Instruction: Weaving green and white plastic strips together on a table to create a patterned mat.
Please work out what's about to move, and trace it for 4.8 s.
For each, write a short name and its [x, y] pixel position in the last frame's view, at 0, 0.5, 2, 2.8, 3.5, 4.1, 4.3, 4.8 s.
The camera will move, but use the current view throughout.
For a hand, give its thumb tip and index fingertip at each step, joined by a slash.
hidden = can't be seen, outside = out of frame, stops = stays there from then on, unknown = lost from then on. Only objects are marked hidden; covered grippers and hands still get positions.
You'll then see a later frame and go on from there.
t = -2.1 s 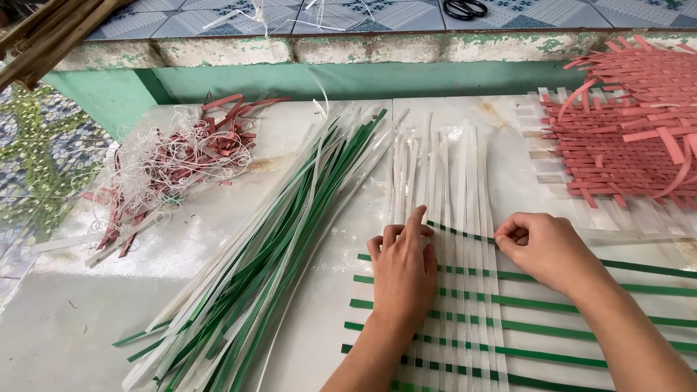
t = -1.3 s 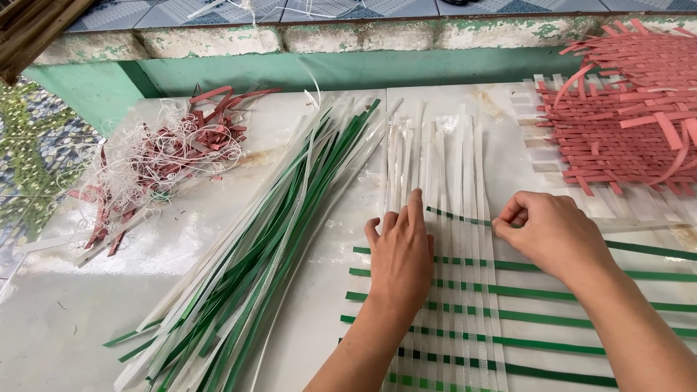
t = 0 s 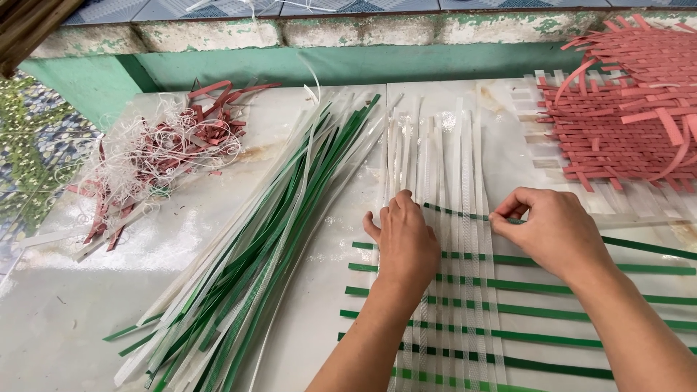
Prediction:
dark green plastic strip: [604, 241] [602, 243] [600, 249] [597, 246] [585, 237] [556, 234] [556, 228] [554, 225]
left hand: [417, 234]/[414, 207] [415, 233]/[415, 196] [413, 218]/[411, 199] [394, 212]/[412, 194] [388, 199]/[400, 182] [402, 218]/[401, 204] [398, 218]/[397, 200] [400, 215]/[392, 196]
right hand: [497, 222]/[501, 224] [498, 224]/[500, 227] [493, 228]/[500, 235] [490, 222]/[496, 226] [499, 227]/[483, 219] [497, 229]/[490, 229] [503, 226]/[496, 226] [498, 225]/[493, 222]

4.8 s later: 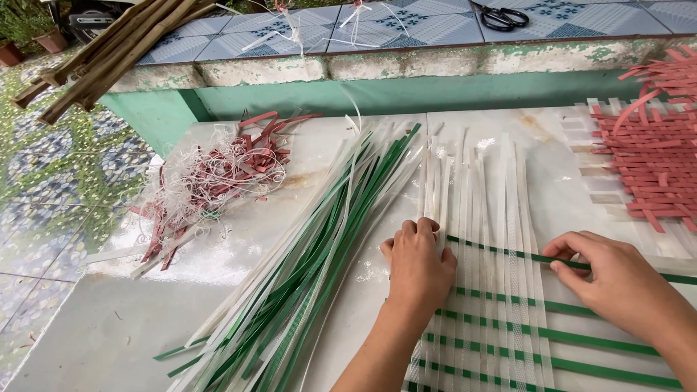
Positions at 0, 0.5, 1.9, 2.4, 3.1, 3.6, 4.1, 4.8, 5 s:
dark green plastic strip: [623, 272] [631, 271] [637, 245] [631, 270] [632, 272] [624, 256] [626, 238] [615, 223] [616, 229]
left hand: [444, 250]/[435, 230] [440, 252]/[439, 238] [448, 245]/[446, 240] [446, 246]/[444, 245] [444, 244]/[442, 244] [435, 245]/[433, 226] [435, 242]/[434, 237] [428, 242]/[441, 229] [435, 240]/[438, 235]
right hand: [555, 267]/[548, 263] [563, 262]/[551, 259] [551, 239]/[538, 236] [554, 257]/[546, 252] [546, 258]/[535, 253] [550, 257]/[546, 244] [560, 246]/[554, 247] [553, 230]/[546, 228] [557, 236]/[549, 233]

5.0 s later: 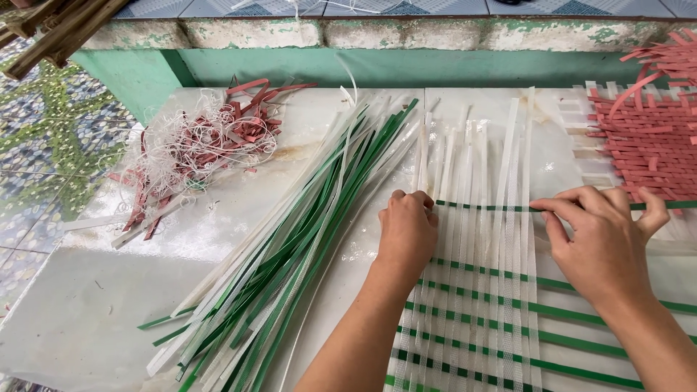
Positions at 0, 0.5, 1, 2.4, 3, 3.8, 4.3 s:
dark green plastic strip: [606, 207] [606, 213] [607, 213] [593, 231] [589, 232] [587, 228] [594, 226]
left hand: [427, 215]/[430, 210] [422, 217]/[426, 217] [427, 216]/[424, 214] [427, 216]/[427, 217] [429, 213]/[432, 212] [424, 211]/[414, 210] [430, 215]/[421, 214]
right hand: [547, 213]/[540, 210] [546, 218]/[540, 214] [545, 218]/[536, 214] [548, 233]/[540, 226] [545, 233]/[535, 226] [549, 229]/[543, 226] [551, 228]/[545, 222]

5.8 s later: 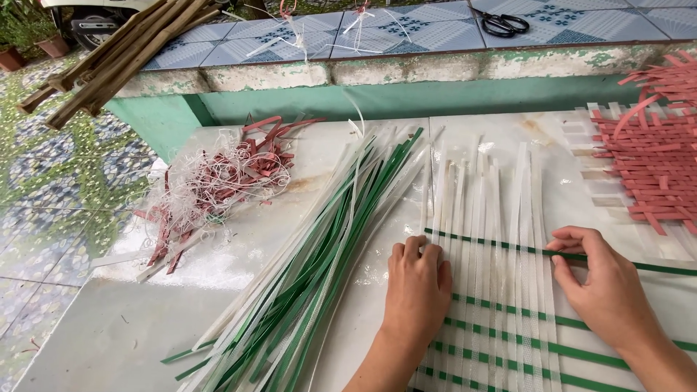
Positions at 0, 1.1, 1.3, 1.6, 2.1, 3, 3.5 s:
dark green plastic strip: [597, 259] [577, 271] [576, 279] [574, 294] [578, 303] [589, 289] [582, 301]
left hand: [441, 262]/[439, 257] [516, 382]/[493, 321] [515, 382]/[492, 321] [516, 382]/[493, 322] [518, 387]/[493, 324] [486, 318]/[441, 259] [483, 317]/[438, 260]
right hand: [559, 263]/[557, 239] [553, 272]/[537, 265] [549, 280]/[535, 271] [553, 296]/[536, 285] [553, 305]/[536, 295] [530, 318]/[548, 278] [530, 316]/[555, 287]

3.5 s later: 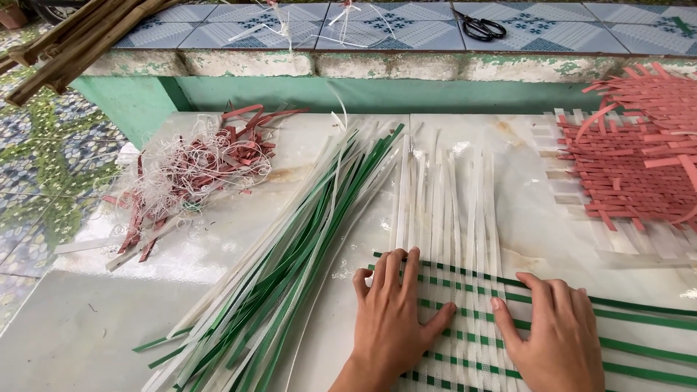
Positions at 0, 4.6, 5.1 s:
dark green plastic strip: [542, 290] [556, 270] [556, 270]
left hand: [454, 304]/[415, 251] outside/[461, 388] outside/[462, 387]

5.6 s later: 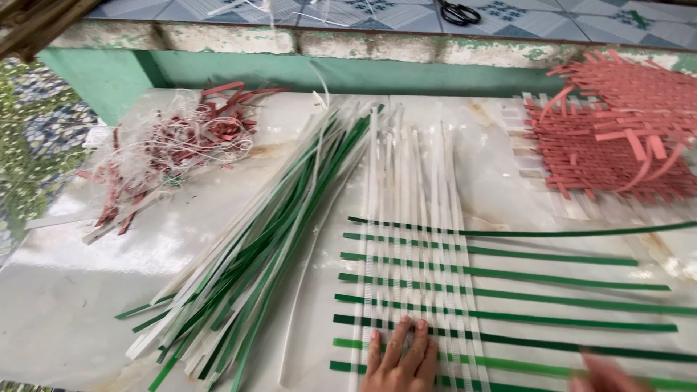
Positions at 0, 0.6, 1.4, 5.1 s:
dark green plastic strip: [521, 234] [501, 239] [515, 235] [509, 243]
left hand: [436, 357]/[435, 343] [426, 350]/[433, 346] [430, 353]/[436, 345] [436, 391]/outside
right hand: [561, 351]/[572, 325] [526, 253]/[565, 242] [511, 247]/[557, 231] [571, 292]/[530, 291]

